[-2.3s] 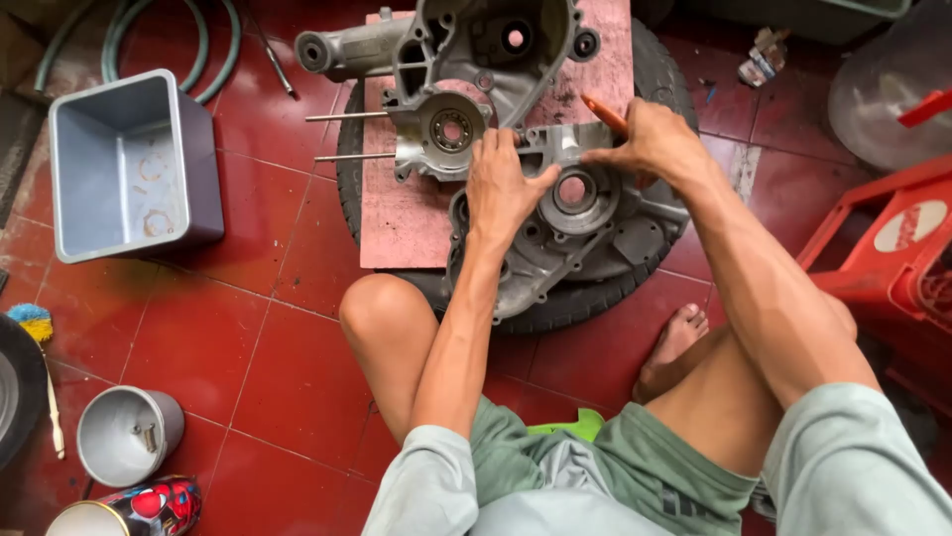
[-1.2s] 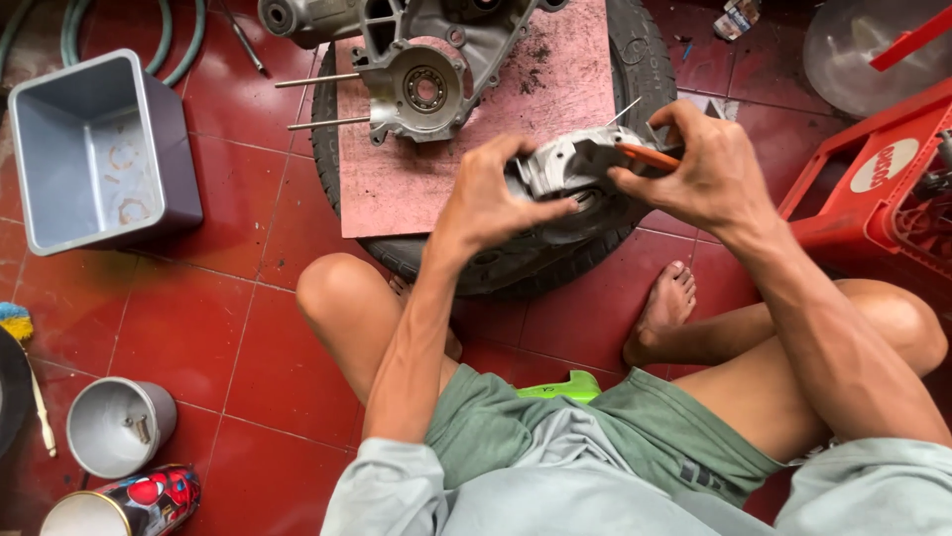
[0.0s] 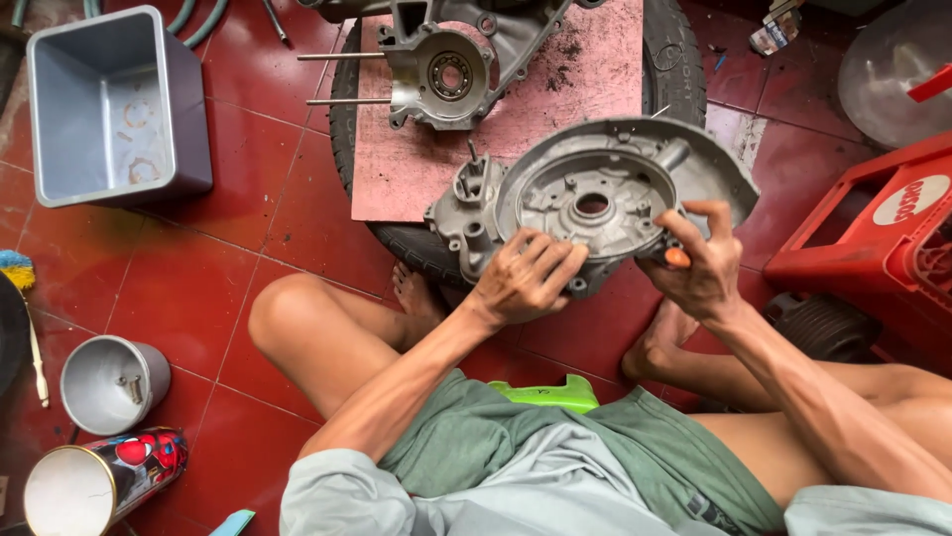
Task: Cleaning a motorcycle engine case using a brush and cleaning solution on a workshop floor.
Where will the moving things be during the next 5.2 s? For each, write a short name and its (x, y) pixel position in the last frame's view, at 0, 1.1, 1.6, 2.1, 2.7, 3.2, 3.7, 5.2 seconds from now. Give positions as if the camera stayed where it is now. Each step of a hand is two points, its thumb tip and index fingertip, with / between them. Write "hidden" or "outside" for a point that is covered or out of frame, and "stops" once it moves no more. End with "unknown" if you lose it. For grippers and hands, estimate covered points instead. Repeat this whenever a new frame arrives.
silver crankcase half with round flywheel housing: (585, 199) (566, 201) (563, 188) (549, 185) (552, 186) stops
orange-handled paintbrush: (677, 258) (643, 268) (660, 187) (634, 94) (553, 122) (540, 137) (570, 102) (540, 216)
left hand: (564, 278)/(583, 250) (587, 285)/(575, 273) (584, 271)/(570, 257) (507, 164)/(505, 164) (514, 206)/(495, 190) (495, 206)/(481, 199) (461, 215)/(475, 215) (472, 213)/(479, 211)
right hand: (641, 243)/(662, 220) (625, 268)/(633, 249) (629, 222)/(629, 187) (596, 55)/(590, 99) (535, 118)/(536, 121) (525, 131)/(527, 142) (555, 102)/(556, 106) (515, 219)/(535, 237)

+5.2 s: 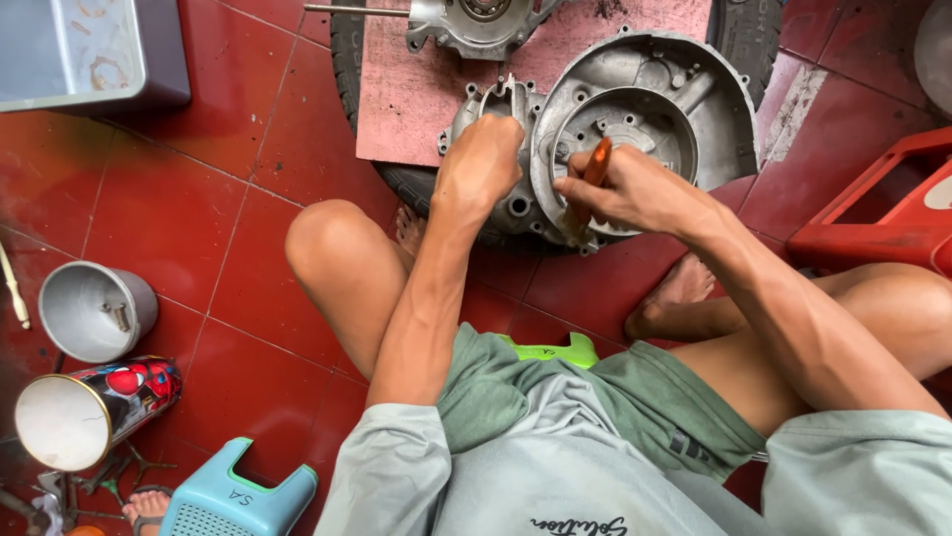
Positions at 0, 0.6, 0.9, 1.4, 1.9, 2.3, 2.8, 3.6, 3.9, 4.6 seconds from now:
orange-handled paintbrush: (589, 183) (670, 58) (613, 87) (588, 100) (622, 72) (636, 51) (587, 97) (598, 98) (592, 128) (587, 156)
left hand: (502, 167)/(509, 165) (495, 154)/(513, 174) (489, 157)/(508, 169) (496, 160)/(505, 163) (529, 167)/(525, 152) (531, 167)/(522, 158) (529, 179)/(520, 171) (508, 160)/(522, 165) (508, 160)/(519, 165) (507, 160)/(515, 161)
right hand: (560, 184)/(579, 207) (651, 55)/(654, 43) (600, 93)/(583, 83) (580, 91)/(568, 112) (622, 67)/(601, 71) (632, 36)/(602, 52) (588, 98)/(560, 104) (599, 95)/(571, 92) (590, 131)/(566, 135) (583, 167)/(567, 173)

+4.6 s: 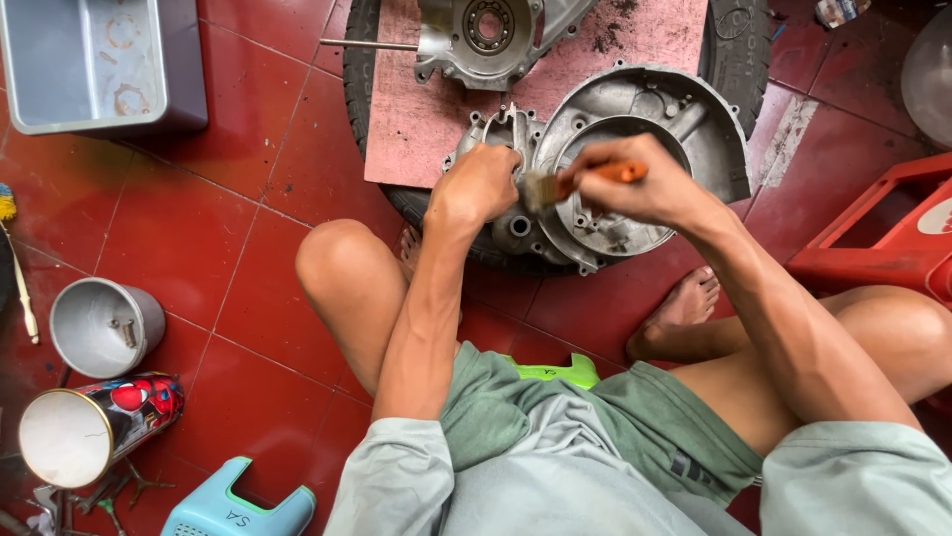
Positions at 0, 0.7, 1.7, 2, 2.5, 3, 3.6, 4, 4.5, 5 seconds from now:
orange-handled paintbrush: (583, 180) (601, 207) (613, 224) (603, 230) (674, 72) (618, 105) (682, 80) (690, 84) (692, 85) (671, 97)
left hand: (507, 183)/(515, 185) (515, 182)/(517, 181) (505, 183)/(520, 183) (504, 188)/(523, 187) (491, 185)/(525, 156) (488, 191)/(512, 185) (488, 190)/(508, 197) (502, 193)/(520, 189) (546, 181)/(548, 136) (530, 164)/(538, 146)
right hand: (579, 190)/(564, 195) (564, 202)/(595, 237) (576, 223)/(606, 244) (574, 219)/(607, 255) (674, 63)/(673, 67) (617, 96)/(612, 106) (696, 61)/(692, 71) (699, 70)/(692, 69) (701, 77)/(689, 71) (676, 85)/(654, 87)

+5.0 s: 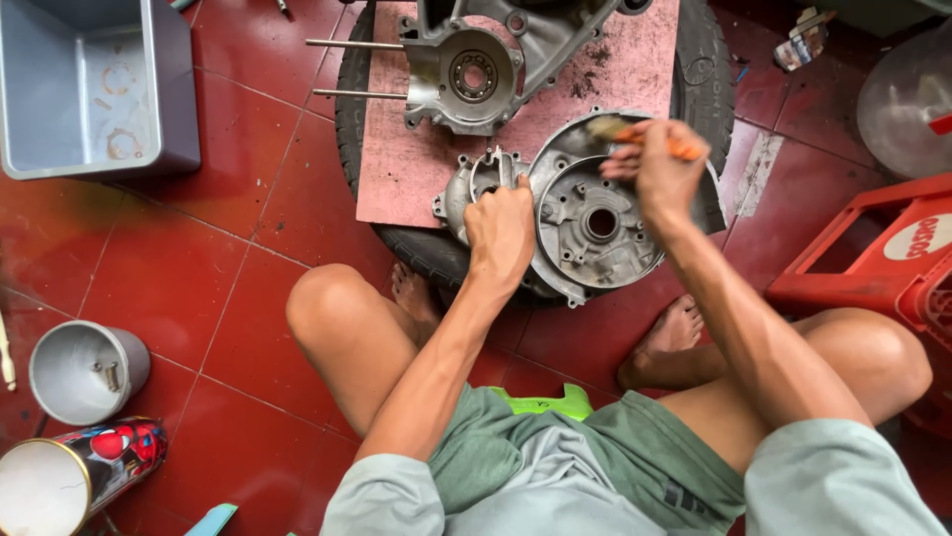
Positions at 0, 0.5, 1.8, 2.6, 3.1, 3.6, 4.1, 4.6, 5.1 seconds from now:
orange-handled paintbrush: (646, 140) (627, 146) (625, 146) (670, 126) (624, 142) (656, 129) (628, 139) (586, 175) (578, 192)
left hand: (516, 202)/(523, 185) (523, 195)/(526, 190) (528, 224)/(522, 225) (529, 222)/(511, 241) (534, 231)/(516, 225) (528, 232)/(528, 208) (518, 216)/(524, 189) (520, 225)/(527, 190) (502, 208)/(510, 199)
right hand: (650, 129)/(630, 131) (622, 142)/(613, 135) (622, 138)/(614, 135) (671, 114)/(639, 128) (622, 130)/(611, 132) (655, 119)/(637, 123) (627, 130)/(613, 134) (575, 163)/(564, 173) (567, 179)/(558, 196)

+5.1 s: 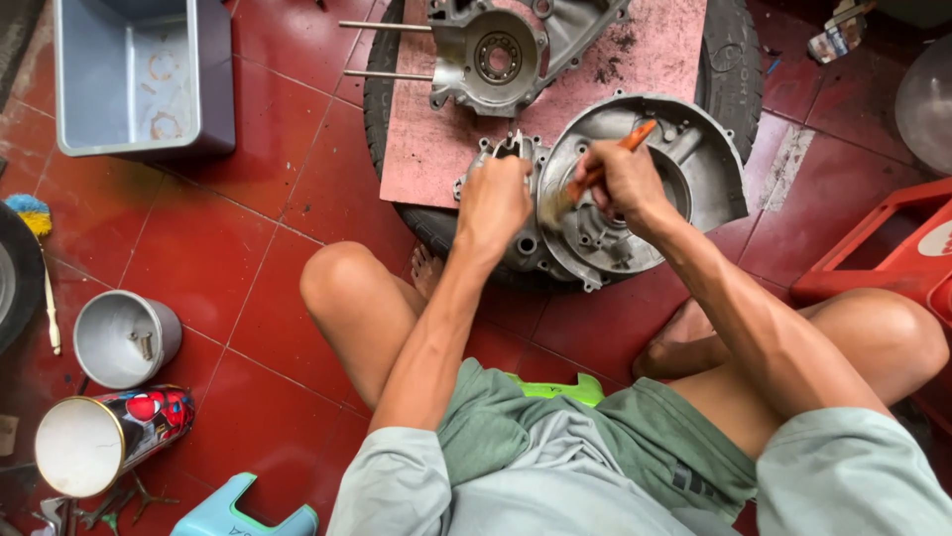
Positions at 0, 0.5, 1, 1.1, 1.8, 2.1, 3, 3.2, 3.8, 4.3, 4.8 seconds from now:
orange-handled paintbrush: (598, 170) (610, 151) (596, 163) (577, 181) (602, 244) (612, 255) (673, 106) (620, 116) (634, 99) (608, 129) (642, 106)
left hand: (522, 189)/(531, 181) (517, 202)/(535, 182) (523, 192)/(544, 173) (523, 187)/(543, 173) (531, 200)/(543, 171) (545, 209)/(542, 164) (547, 210)/(532, 144) (551, 214)/(534, 144) (553, 213)/(530, 148) (551, 212)/(530, 157) (547, 213)/(530, 156)
right hand: (587, 157)/(578, 173) (602, 146)/(588, 154) (591, 165)/(572, 168) (574, 188)/(559, 189) (586, 258)/(579, 264) (592, 261)/(601, 275) (659, 78)/(653, 104) (611, 107)/(607, 126) (634, 80)/(613, 102) (613, 111)/(598, 129) (649, 84)/(627, 103)

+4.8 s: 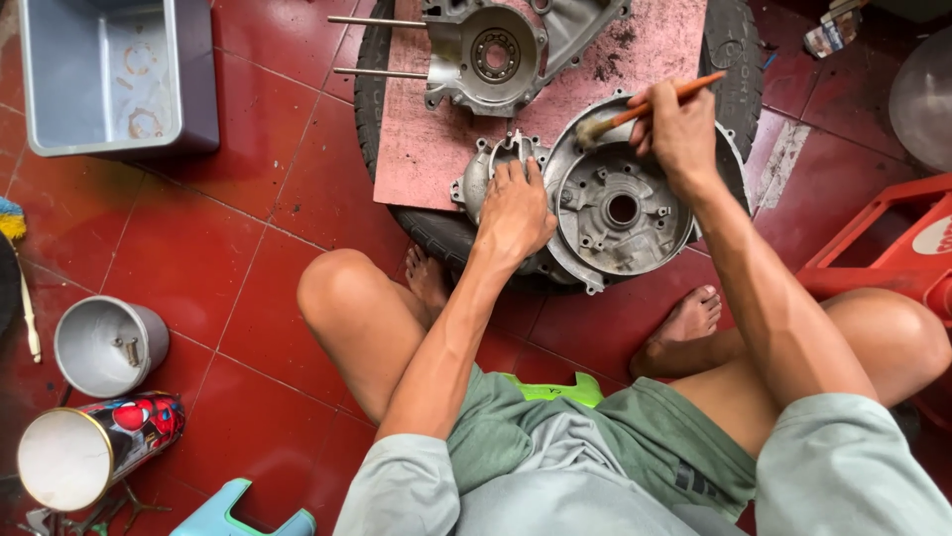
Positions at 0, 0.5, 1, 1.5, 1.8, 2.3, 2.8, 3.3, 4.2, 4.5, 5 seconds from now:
orange-handled paintbrush: (647, 107) (616, 129) (586, 151) (584, 172) (579, 195) (577, 242) (604, 227) (688, 91) (633, 118) (627, 126) (614, 139)
left hand: (548, 215)/(530, 157) (547, 217)/(529, 160) (547, 210)/(529, 162) (545, 212)/(531, 165) (537, 198)/(528, 168) (546, 211)/(528, 151) (546, 205)/(526, 153) (549, 209)/(546, 140) (547, 218)/(538, 148) (548, 220)/(535, 149) (537, 212)/(535, 152)
right hand: (655, 85)/(632, 104) (621, 110)/(602, 129) (572, 147)/(570, 153) (570, 178)/(566, 193) (558, 211)/(554, 223) (565, 251)/(578, 268) (577, 224)/(591, 239) (674, 91)/(665, 95) (635, 114)/(612, 116) (628, 125)/(601, 132) (608, 141)/(590, 140)

